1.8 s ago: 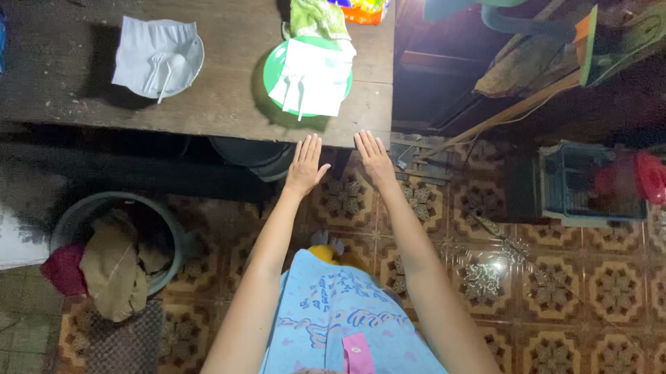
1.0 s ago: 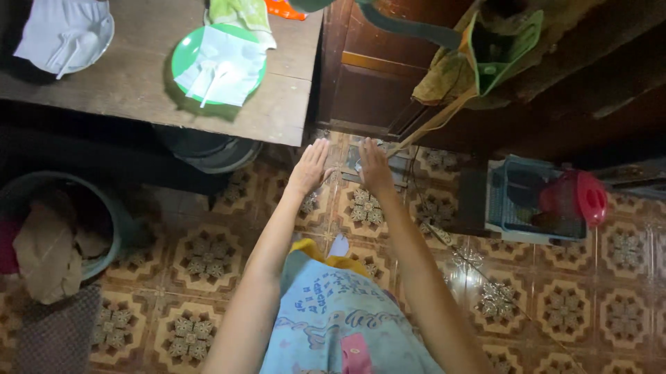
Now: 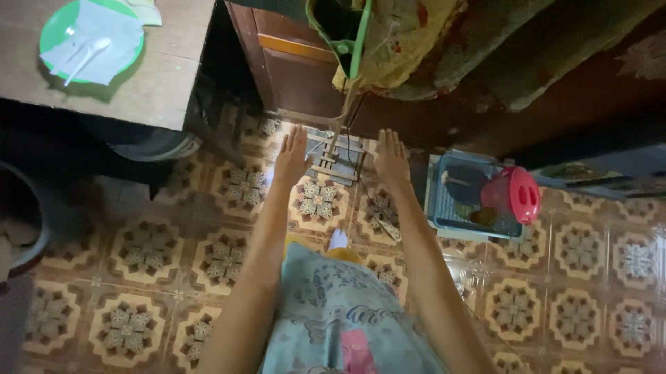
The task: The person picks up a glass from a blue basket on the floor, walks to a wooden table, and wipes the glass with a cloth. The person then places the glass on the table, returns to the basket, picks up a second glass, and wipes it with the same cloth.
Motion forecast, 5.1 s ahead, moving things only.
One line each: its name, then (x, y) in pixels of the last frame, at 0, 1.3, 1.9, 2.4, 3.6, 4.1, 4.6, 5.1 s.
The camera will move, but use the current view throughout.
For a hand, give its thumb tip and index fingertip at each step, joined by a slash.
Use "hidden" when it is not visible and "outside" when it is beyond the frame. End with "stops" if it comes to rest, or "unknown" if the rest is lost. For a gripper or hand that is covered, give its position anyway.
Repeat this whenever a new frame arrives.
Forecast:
amber drinking glass: (483, 216) (483, 216) (483, 216) (483, 216) (451, 191) (523, 204) (487, 198) (495, 219)
left hand: (311, 156)/(304, 127) (376, 179)/(371, 154) (375, 203)/(370, 185) (372, 208)/(368, 191) (383, 203)/(372, 186) (374, 197)/(363, 180) (371, 202)/(353, 186) (356, 200)/(339, 182)
right hand: (378, 158)/(383, 129) (438, 183)/(447, 157) (434, 224)/(442, 208) (416, 220)/(424, 209) (413, 215)/(420, 214) (431, 191)/(432, 180) (429, 188)/(428, 187) (421, 186)/(419, 180)

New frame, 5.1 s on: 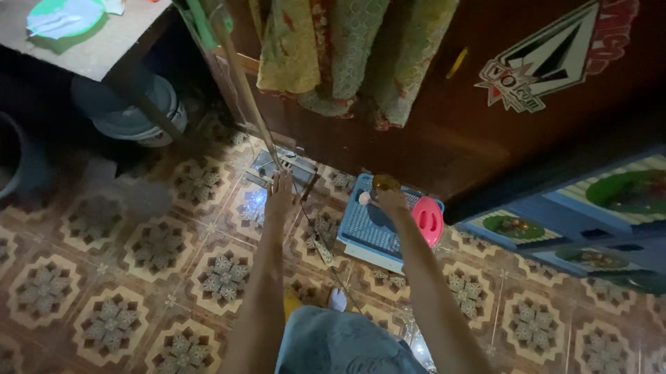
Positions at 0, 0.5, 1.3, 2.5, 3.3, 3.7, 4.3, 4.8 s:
amber drinking glass: (385, 186) (363, 174) (277, 157) (207, 137) (132, 98) (85, 44) outside outside
left hand: (301, 191)/(288, 172) (279, 189)/(266, 171) (231, 213)/(206, 207) (152, 195)/(132, 195) (124, 152)/(101, 149) (85, 100)/(61, 93) (76, 2)/outside outside
right hand: (376, 198)/(377, 193) (350, 181)/(354, 175) (287, 170)/(279, 171) (221, 147)/(215, 147) (149, 115)/(148, 111) (110, 61)/(114, 60) outside outside

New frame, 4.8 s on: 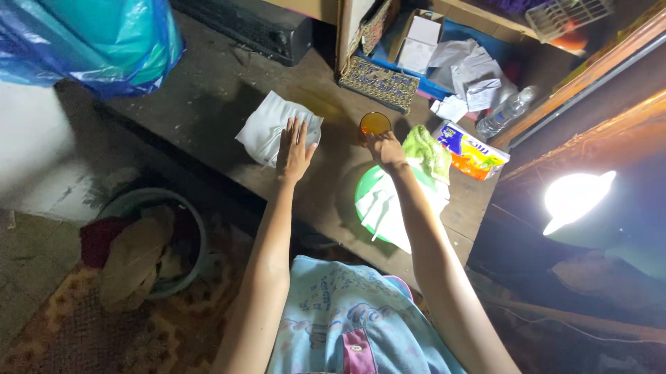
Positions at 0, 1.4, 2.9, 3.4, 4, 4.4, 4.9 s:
amber drinking glass: (375, 128) (418, 115) (406, 113) (418, 106) stops
light green cloth: (428, 154) (428, 154) (420, 151) (421, 148) (429, 141) (434, 130) (430, 125)
left hand: (317, 144)/(306, 121) (409, 131)/(407, 92) (409, 133)/(406, 96) (421, 123)/(434, 87) (429, 103)/(424, 89) (430, 97)/(429, 91) (421, 91)/(421, 91)
right hand: (366, 143)/(367, 137) (448, 141)/(471, 127) (433, 143)/(441, 130) (438, 139)/(445, 129) (450, 136)/(457, 123) (458, 114)/(464, 111) (468, 94)/(454, 96)

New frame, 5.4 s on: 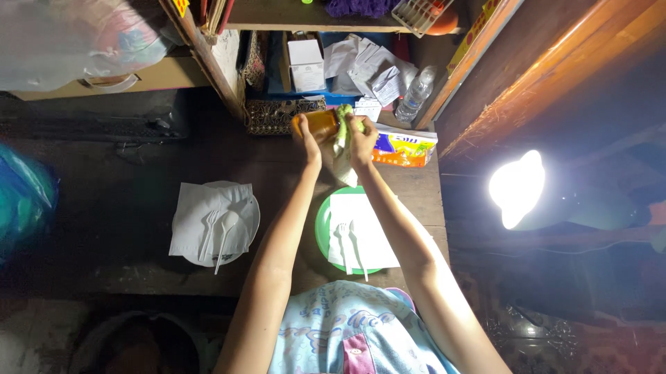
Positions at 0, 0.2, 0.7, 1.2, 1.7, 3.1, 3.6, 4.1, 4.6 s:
amber drinking glass: (316, 125) (311, 123) (318, 131) (293, 121) (295, 128) (301, 134) (298, 113) (302, 127) (306, 120)
light green cloth: (343, 140) (340, 131) (339, 136) (321, 137) (321, 130) (328, 137) (327, 140) (326, 133) (331, 140)
left hand: (302, 113)/(308, 112) (299, 108)/(301, 110) (309, 116)/(316, 112) (276, 108)/(280, 110) (288, 112)/(292, 112) (291, 112)/(295, 113) (282, 98)/(287, 103) (298, 109)/(298, 111) (292, 104)/(298, 108)
right hand: (344, 111)/(347, 117) (338, 110)/(340, 115) (342, 112)/(336, 109) (322, 123)/(321, 118) (320, 113)/(318, 107) (331, 119)/(328, 115) (330, 125)/(328, 119) (331, 119)/(329, 114) (335, 120)/(333, 115)

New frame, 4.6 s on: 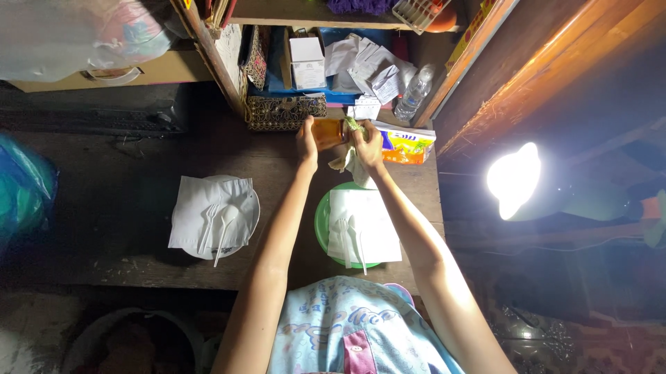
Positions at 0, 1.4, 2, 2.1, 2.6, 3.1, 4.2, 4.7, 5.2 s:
left hand: (313, 116)/(318, 120) (304, 114)/(311, 118) (303, 113)/(308, 118) (312, 115)/(314, 120) (314, 121)/(320, 124) (306, 118)/(310, 121) (300, 116)/(308, 121) (323, 127)/(321, 129) (313, 120)/(319, 125)

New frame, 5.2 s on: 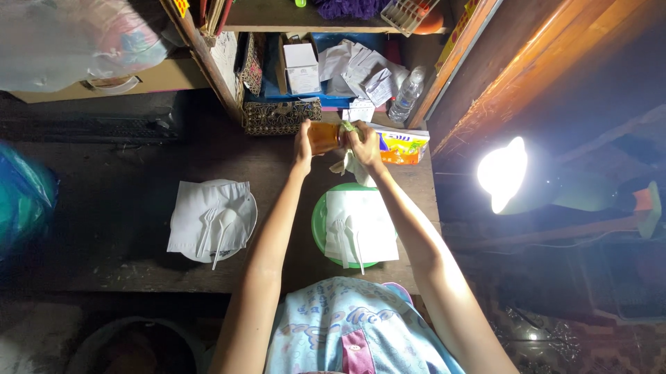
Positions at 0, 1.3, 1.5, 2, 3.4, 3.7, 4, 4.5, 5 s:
amber drinking glass: (323, 136) (314, 148) (317, 147) (317, 129) (311, 142) (310, 138) (308, 135) (314, 143) (308, 132)
left hand: (311, 116)/(317, 121) (309, 132)/(312, 132) (304, 126)/(310, 129) (298, 113)/(294, 120) (298, 122)/(302, 127) (295, 120)/(303, 128) (292, 120)/(297, 126) (300, 123)/(304, 125) (289, 117)/(294, 122)
right hand: (349, 133)/(345, 126) (339, 131)/(334, 128) (341, 132)/(338, 129) (339, 139)/(336, 135) (343, 130)/(339, 126) (345, 132)/(340, 128) (339, 136)/(335, 131) (345, 131)/(342, 126) (337, 138)/(333, 133)

